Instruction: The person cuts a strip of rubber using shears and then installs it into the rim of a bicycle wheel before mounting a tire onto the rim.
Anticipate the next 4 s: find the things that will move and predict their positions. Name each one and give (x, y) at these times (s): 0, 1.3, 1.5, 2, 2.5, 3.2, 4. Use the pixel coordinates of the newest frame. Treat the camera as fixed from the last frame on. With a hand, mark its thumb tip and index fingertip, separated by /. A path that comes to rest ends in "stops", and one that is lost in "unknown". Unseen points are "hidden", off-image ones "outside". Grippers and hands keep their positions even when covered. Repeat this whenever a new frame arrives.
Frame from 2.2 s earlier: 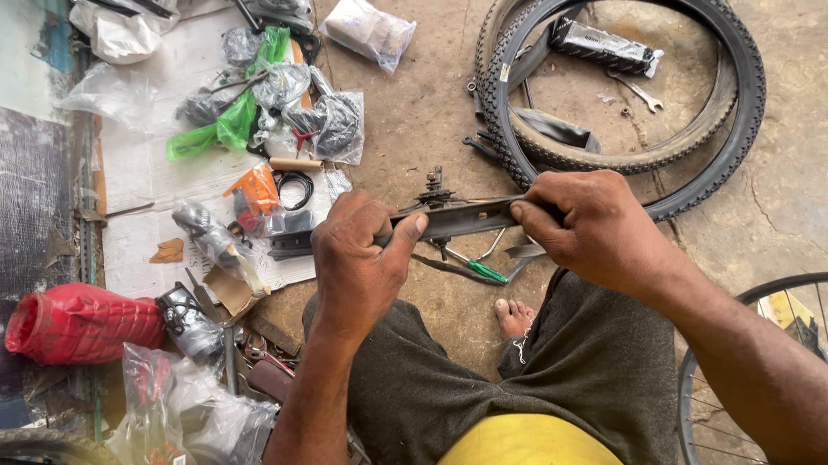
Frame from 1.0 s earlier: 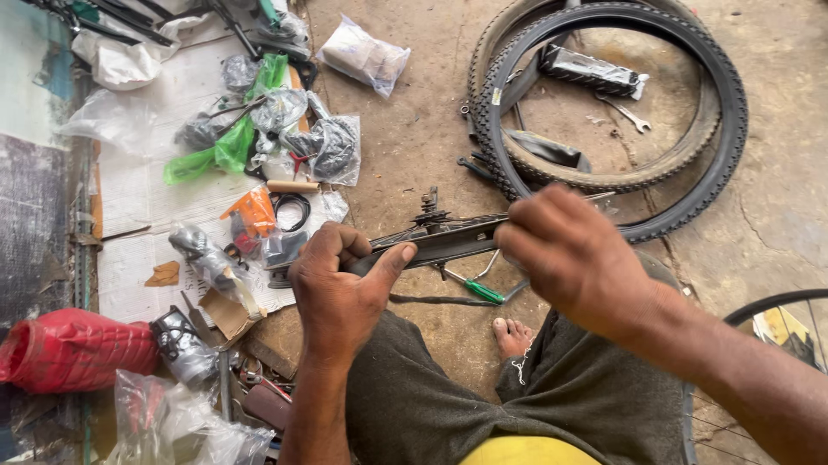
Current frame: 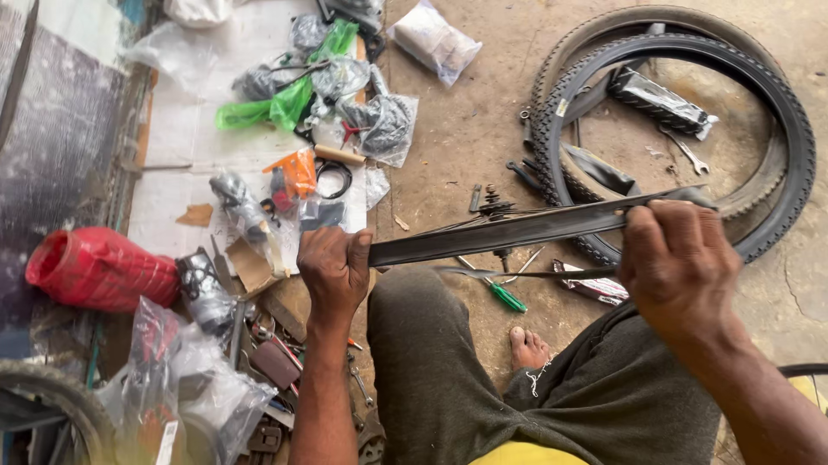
spoked bicycle wheel: (498, 234) (473, 190) (464, 191) (472, 191) (491, 179) (525, 188) (523, 188)
black rubber strip: (505, 231) (495, 170) (486, 171) (481, 172) (493, 161) (529, 195) (523, 206)
left hand: (366, 230)/(354, 252) (321, 204)/(324, 229) (313, 203)/(312, 233) (302, 215)/(310, 244) (321, 208)/(339, 221) (360, 221)/(381, 235) (320, 234)/(341, 253)
right hand: (641, 219)/(639, 223) (647, 142)/(650, 139) (645, 143)/(651, 139) (655, 136)/(655, 133) (676, 129)/(662, 133) (668, 129)/(662, 127) (656, 123)/(650, 118)

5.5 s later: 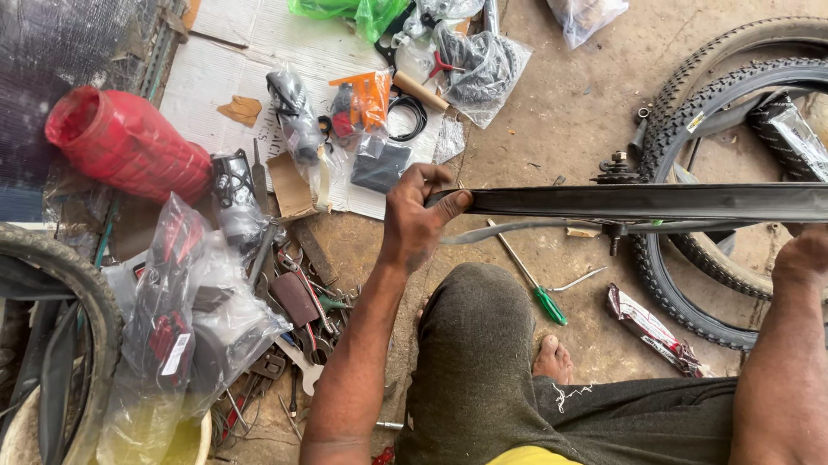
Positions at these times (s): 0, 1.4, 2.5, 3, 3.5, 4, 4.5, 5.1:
spoked bicycle wheel: (618, 204) (613, 208) (540, 292) (531, 285) (528, 293) (548, 248) (595, 259) (631, 267)
black rubber strip: (621, 201) (616, 196) outside outside outside (615, 380) (656, 345) (704, 361)
left hand: (465, 197)/(455, 193) (425, 192)/(442, 201) outside outside outside outside outside outside
right hand: (818, 193)/(800, 189) (799, 211)/(806, 209) (505, 316)/(514, 324) (515, 304)/(521, 320) (489, 335)/(487, 348) (490, 348)/(487, 366) (501, 355)/(494, 375) (529, 354)/(516, 376)

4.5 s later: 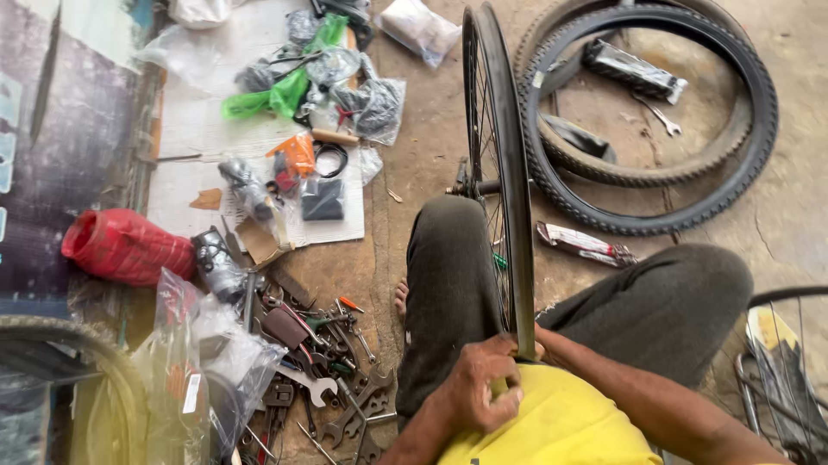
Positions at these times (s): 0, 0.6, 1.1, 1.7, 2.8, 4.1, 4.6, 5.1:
spoked bicycle wheel: (498, 185) (517, 173) (541, 100) (533, 82) (538, 83) (472, 93) (470, 117) (468, 111)
black rubber strip: (516, 187) (542, 179) (551, 103) (541, 85) (548, 102) (429, 136) (446, 146) (442, 152)
black knobby tire: (649, 120) (649, 120) (649, 120) (649, 120) (649, 120) (664, 122) (750, 98) (645, 118)
left hand: (515, 395)/(510, 392) (544, 313)/(543, 314) (573, 2)/(571, 17) (532, 25)/(539, 13) (563, 66)/(559, 50) (444, 46)/(410, 3) (452, 46)/(409, 18) (460, 59)/(450, 32)
right hand: (491, 315)/(494, 335) (508, 298)/(507, 322) (560, 197)/(552, 197) (546, 176)/(534, 192) (575, 136)/(566, 138) (585, 236)/(602, 208) (756, 66)/(770, 57) (729, 89)/(733, 99)

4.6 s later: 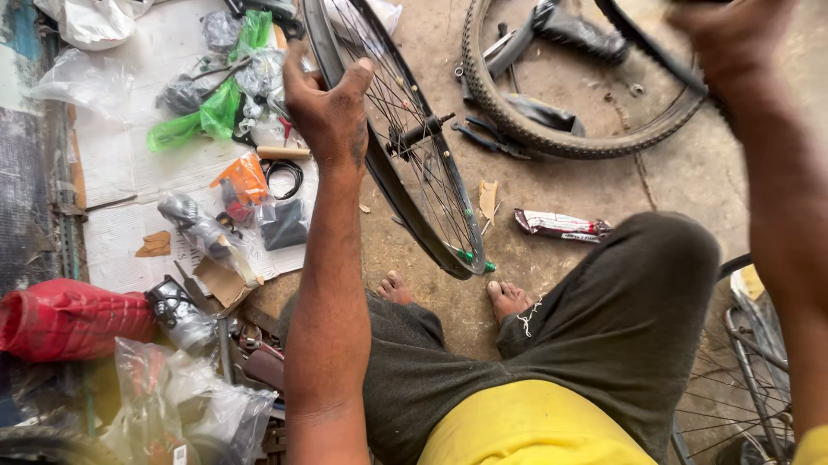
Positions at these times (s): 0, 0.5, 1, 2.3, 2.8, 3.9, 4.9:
spoked bicycle wheel: (401, 139) (392, 146) (369, 170) (347, 190) (338, 172) (395, 178) (421, 167)
black rubber strip: (382, 174) (373, 194) (364, 228) (346, 223) (350, 213) (378, 234) (418, 237)
black knobby tire: (686, 52) (579, 111) (467, 158) (627, 177) (552, 92) (512, 171) (519, 171)
left hand: (363, 69)/(309, 42) (370, 93)/(353, 63) (373, 132)/(353, 97) (332, 132)/(317, 122) (338, 110)/(326, 119) (389, 125)/(376, 104) (422, 139)/(404, 107)
right hand: (685, 33)/(698, 21) (653, 114)/(661, 113) (517, 149)/(518, 154) (636, 87)/(617, 82) (595, 14)/(586, 22) (555, 103)/(554, 99) (557, 99)/(556, 94)

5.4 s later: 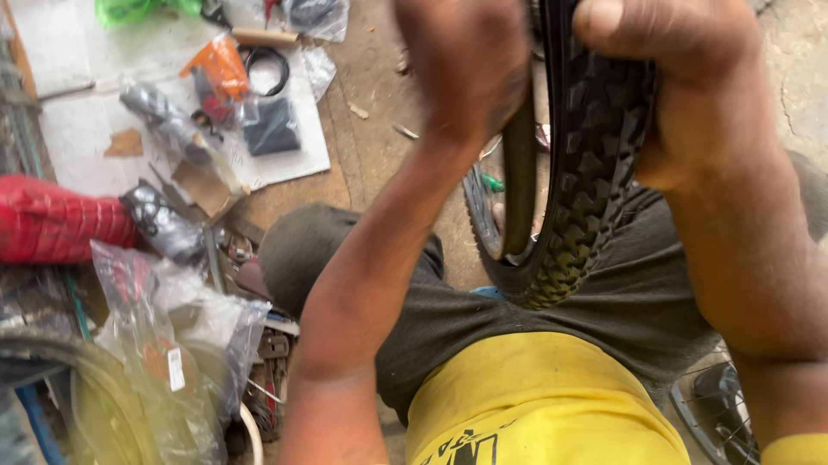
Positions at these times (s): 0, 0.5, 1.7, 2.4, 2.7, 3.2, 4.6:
spoked bicycle wheel: (498, 78) (516, 41) (448, 142) (456, 98) (454, 107) (448, 123) (429, 123)
black knobby tire: (556, 116) (586, 84) (450, 109) (476, 61) (475, 74) (455, 91) (440, 91)
left hand: outside outside (359, 158)/(343, 107) (346, 92)/(338, 67) (366, 147)/(360, 104) (338, 136)/(315, 82) (349, 141)/(326, 88)
right hand: (595, 26)/(583, 17) outside (529, 57)/outside (472, 57)/(429, 5) (444, 80)/(415, 35) (483, 38)/outside (441, 50)/(415, 3)

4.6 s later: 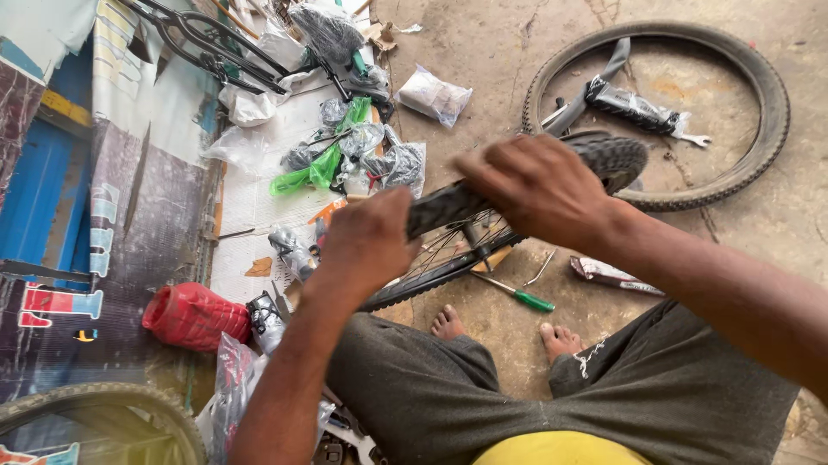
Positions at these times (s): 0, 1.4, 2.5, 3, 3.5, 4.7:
spoked bicycle wheel: (472, 232) (452, 209) (515, 163) (451, 185) stops
black knobby tire: (479, 213) (448, 188) (517, 146) (459, 164) (451, 163) (445, 166)
bent metal tire lever: (541, 269) (541, 269) (520, 291) (532, 305) (519, 271) (367, 224)
left hand: (420, 244)/(409, 213) (336, 246)/(300, 221) (427, 158)/(403, 131) (352, 225)/(310, 207) (343, 219)/(321, 218) (347, 211)/(326, 207)
right hand: (478, 190)/(462, 168) (557, 153)/(550, 126) (522, 286)/(515, 274) (525, 283)/(532, 278) (531, 280)/(532, 274) (385, 238)/(369, 242)

